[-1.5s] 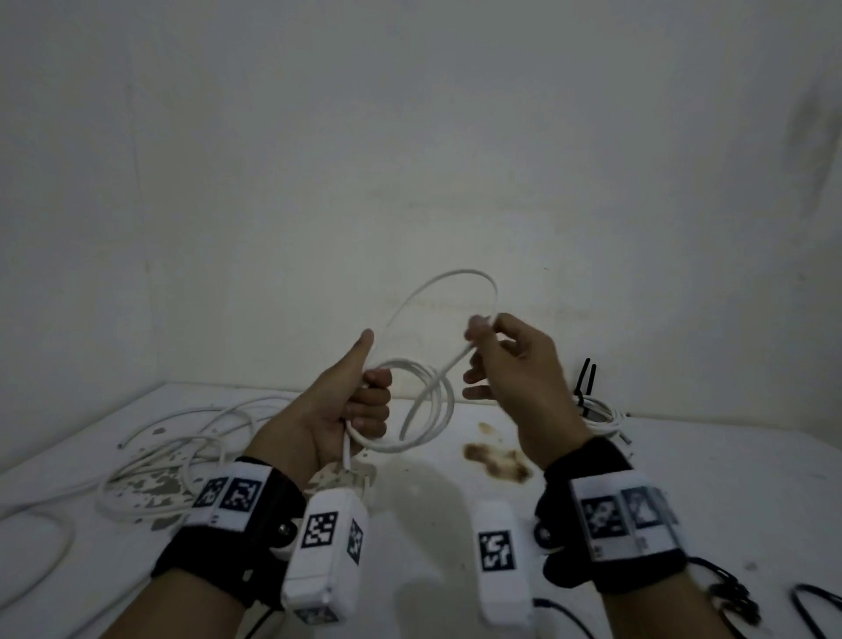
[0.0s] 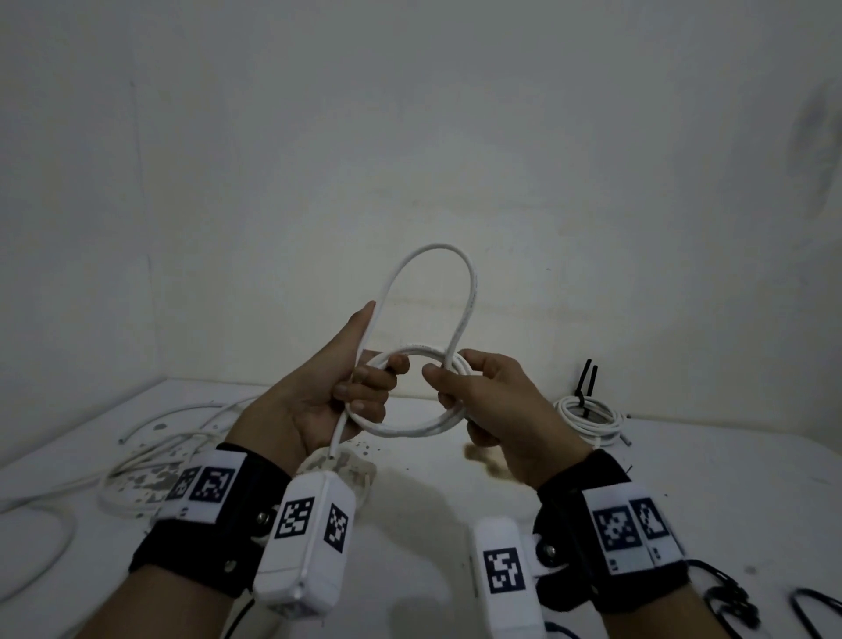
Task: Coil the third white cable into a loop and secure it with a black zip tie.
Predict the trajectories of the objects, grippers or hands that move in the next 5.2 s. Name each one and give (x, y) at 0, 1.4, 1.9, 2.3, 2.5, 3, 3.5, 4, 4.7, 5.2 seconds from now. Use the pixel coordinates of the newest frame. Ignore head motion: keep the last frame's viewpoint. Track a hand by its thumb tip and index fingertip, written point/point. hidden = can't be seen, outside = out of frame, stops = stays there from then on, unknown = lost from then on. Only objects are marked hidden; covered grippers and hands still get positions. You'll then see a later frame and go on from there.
white cable: (410, 385) (353, 379) (359, 383) (332, 368) (339, 369) (343, 368) (417, 436) (443, 445) (436, 417) (432, 415)
left hand: (380, 300)/(397, 363) (356, 332)/(335, 360) (349, 337)/(359, 363) (329, 325)/(332, 342) (327, 329)/(343, 343) (318, 337)/(354, 339) (418, 385)/(410, 403) (461, 344)/(454, 413) (431, 326)/(425, 390) (406, 349)/(410, 391)
right hand: (429, 372)/(446, 383) (543, 352)/(541, 365) (530, 345)/(505, 349) (481, 391)/(476, 406) (492, 392)/(480, 384) (449, 393)/(457, 410) (406, 358)/(408, 390) (453, 340)/(453, 373) (446, 355)/(460, 388) (440, 357)/(449, 399)

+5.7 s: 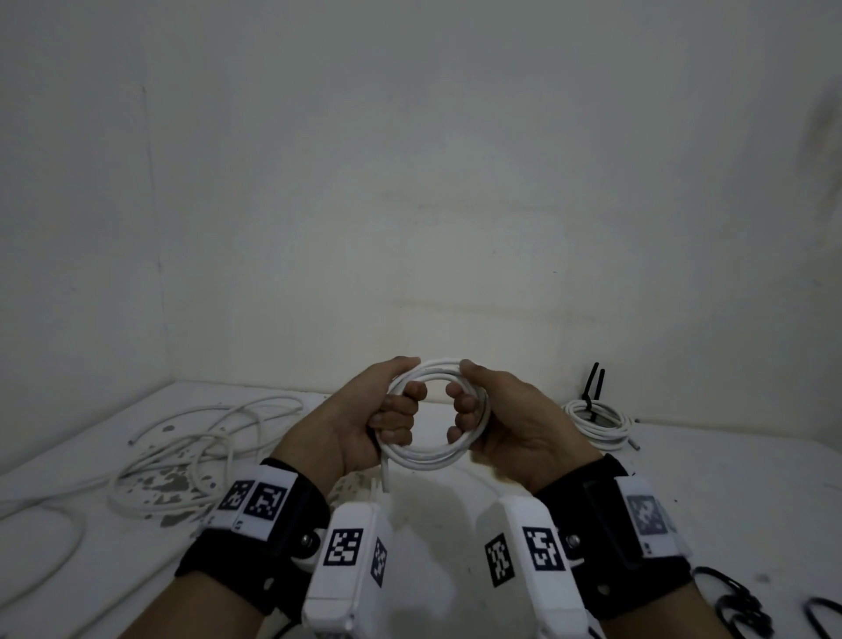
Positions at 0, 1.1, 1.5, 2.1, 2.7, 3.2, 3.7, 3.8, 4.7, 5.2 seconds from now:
white cable: (434, 415) (425, 409) (437, 414) (443, 421) (437, 413) (411, 392) (429, 384) (427, 382) (340, 372) (386, 388)
left hand: (419, 360)/(411, 391) (416, 347)/(396, 382) (428, 346)/(399, 383) (432, 350)/(408, 394) (421, 345)/(403, 392) (398, 331)/(392, 375) (408, 336)/(415, 374) (403, 335)/(413, 369) (316, 320)/(314, 352) (360, 323)/(376, 354)
right hand: (459, 364)/(449, 391) (450, 389)/(442, 391) (454, 419)/(442, 412) (489, 379)/(462, 404) (416, 451)/(443, 411) (436, 417)/(442, 425) (402, 402)/(410, 455) (402, 406)/(401, 454) (437, 380)/(451, 401) (406, 443)/(399, 422)

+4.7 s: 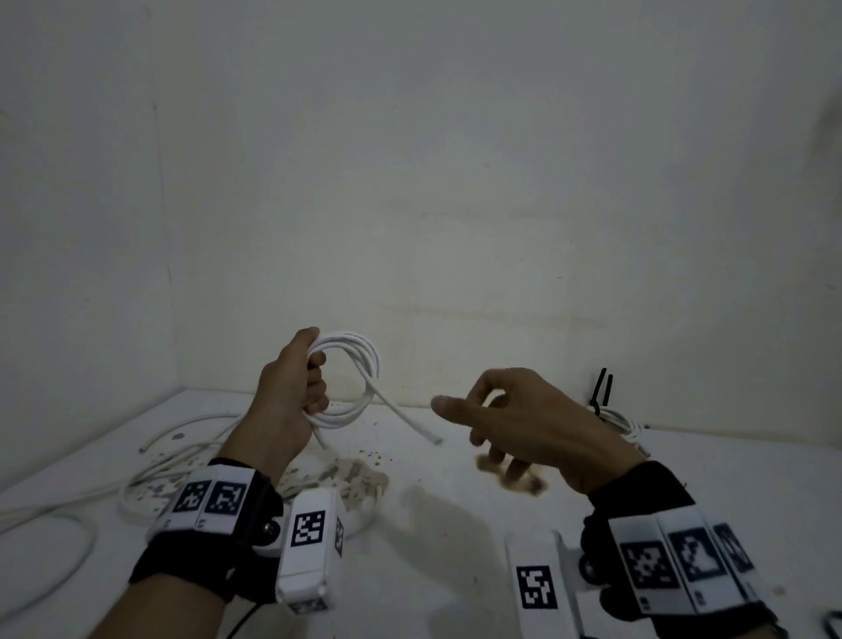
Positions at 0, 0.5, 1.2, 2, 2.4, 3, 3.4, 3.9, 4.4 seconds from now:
white cable: (345, 379) (390, 396) (397, 393) (449, 365) (433, 413) (433, 403) (445, 404) (454, 414) (460, 427)
left hand: (321, 328)/(319, 360) (364, 331)/(380, 361) (390, 328)/(439, 369) (418, 329)/(455, 385) (426, 331)/(428, 396) (409, 328)/(426, 381) (410, 350)/(429, 382) (412, 357)/(436, 398) (427, 362)/(451, 406)
right hand: (440, 388)/(454, 408) (410, 451)/(403, 430) (395, 432)/(399, 421) (406, 394)/(407, 395) (447, 366)/(440, 336) (457, 372)/(449, 371) (470, 387)/(466, 378) (468, 401)/(472, 380) (484, 401)/(473, 385)

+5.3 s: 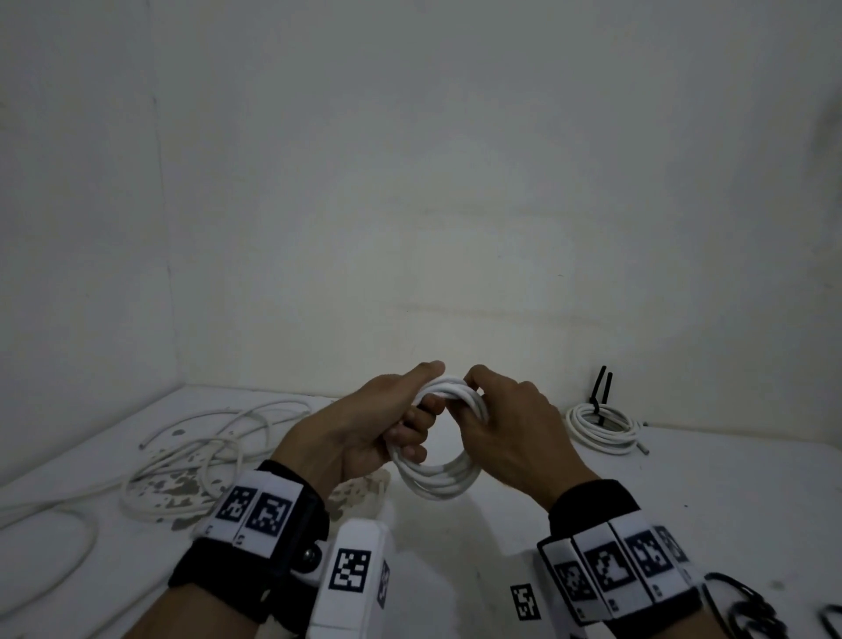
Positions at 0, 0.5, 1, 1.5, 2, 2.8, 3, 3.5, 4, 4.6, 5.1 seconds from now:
white cable: (439, 439) (437, 407) (421, 409) (434, 420) (470, 439) (480, 475) (493, 480) (592, 523) (748, 532) (737, 512) (588, 482)
black zip tie: (828, 621) (828, 621) (828, 621) (828, 621) (828, 621) (828, 621) (828, 621) (828, 621) outside (792, 482) (575, 421)
left hand: (445, 361)/(428, 406) (412, 325)/(416, 380) (402, 321)/(402, 375) (416, 340)/(421, 388) (443, 358)/(449, 424) (450, 375)/(457, 446) (473, 400)/(471, 451) (576, 451)/(605, 501) (711, 457)/(750, 501) (695, 444)/(718, 479) (561, 397)/(579, 444)
right hand: (450, 395)/(469, 405) (449, 375)/(445, 385) (441, 372)/(439, 394) (455, 372)/(435, 402) (467, 367)/(460, 384) (470, 400)/(469, 417) (483, 408)/(480, 424) (741, 505)/(794, 550) (833, 616)/outside (751, 465)/(761, 470) (592, 442)/(580, 439)

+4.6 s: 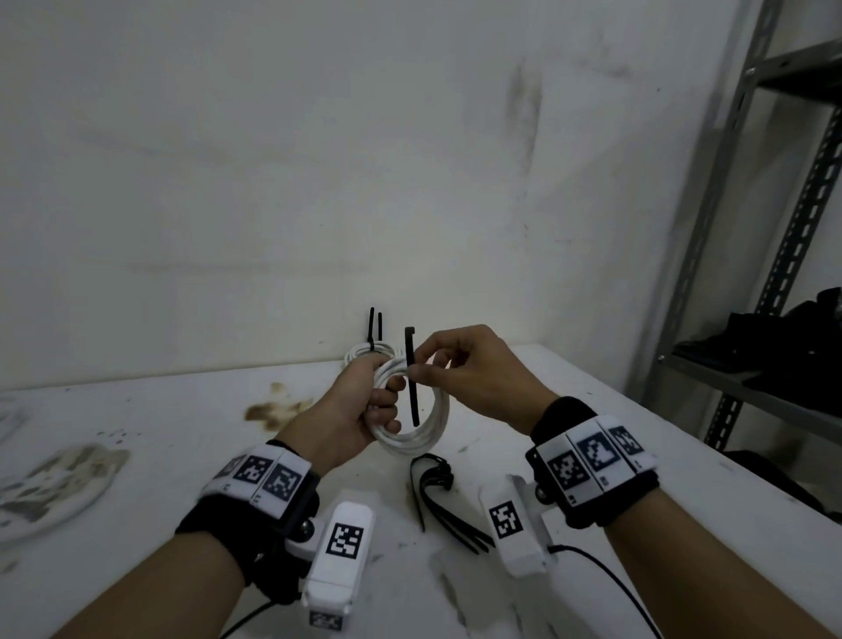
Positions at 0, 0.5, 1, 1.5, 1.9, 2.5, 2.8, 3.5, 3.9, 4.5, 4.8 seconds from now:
white cable: (412, 406) (284, 411) (138, 409) (134, 406) (133, 407) (120, 412) (102, 412) (79, 414) (62, 419) (60, 427) (95, 424)
black zip tie: (412, 375) (258, 360) (85, 349) (66, 346) (118, 340) (125, 345) (117, 353) (111, 360) (103, 370) (94, 389) (116, 369)
left hand: (392, 361)/(394, 385) (265, 341)/(270, 380) (124, 343)/(134, 352) (106, 337)/(116, 345) (118, 327)/(135, 333) (126, 334)/(145, 333) (121, 337)/(142, 335) (116, 342)/(134, 340) (116, 351)/(133, 351) (119, 347)/(136, 355) (127, 338)/(142, 343)
right hand: (407, 369)/(415, 371) (296, 376)/(285, 375) (114, 390)/(107, 372) (73, 384)/(80, 377) (129, 330)/(134, 332) (152, 323)/(143, 312) (143, 332)/(136, 317) (141, 335)/(135, 320) (140, 344)/(130, 328) (135, 351)/(121, 352) (145, 331)/(135, 338)

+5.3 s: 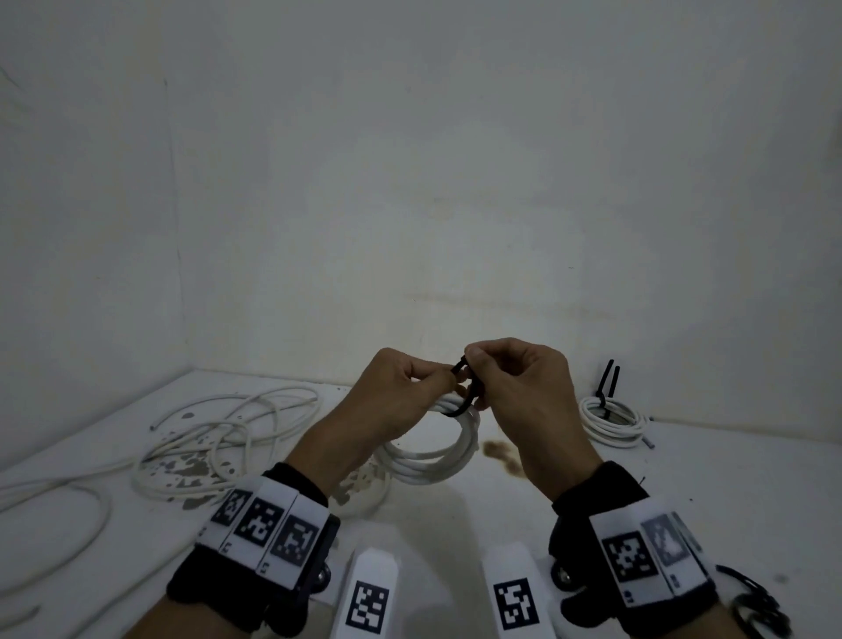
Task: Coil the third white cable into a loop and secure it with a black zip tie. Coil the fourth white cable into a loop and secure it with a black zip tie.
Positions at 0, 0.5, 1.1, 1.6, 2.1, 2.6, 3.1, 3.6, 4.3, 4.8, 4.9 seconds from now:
white cable: (429, 441) (437, 443) (423, 427) (448, 433) (435, 429) (458, 422) (534, 431) (535, 416) stops
black zip tie: (466, 387) (465, 390) (435, 383) (478, 368) (438, 379) (453, 369) (533, 393) (530, 381) stops
white cable: (221, 444) (221, 444) (221, 444) (221, 444) (221, 444) (221, 444) (221, 444) (221, 444) (221, 444) (221, 444) (254, 450)
left hand: (451, 372)/(467, 383) (468, 358)/(472, 391) (405, 351)/(399, 404) (430, 353)/(428, 408) (409, 351)/(423, 391) (429, 373)/(453, 400) (504, 437)/(515, 440) (509, 423)/(511, 430) (212, 458)/(226, 460) (197, 507)/(205, 487) (203, 487)/(195, 487)
right hand: (474, 351)/(463, 357) (473, 345)/(476, 360) (453, 357)/(462, 375) (504, 312)/(514, 339) (467, 322)/(484, 344) (492, 443)/(491, 431) (557, 448)/(561, 440) (549, 427)/(546, 432) (252, 504)/(276, 488) (272, 489)/(277, 480) (279, 445)/(290, 445)

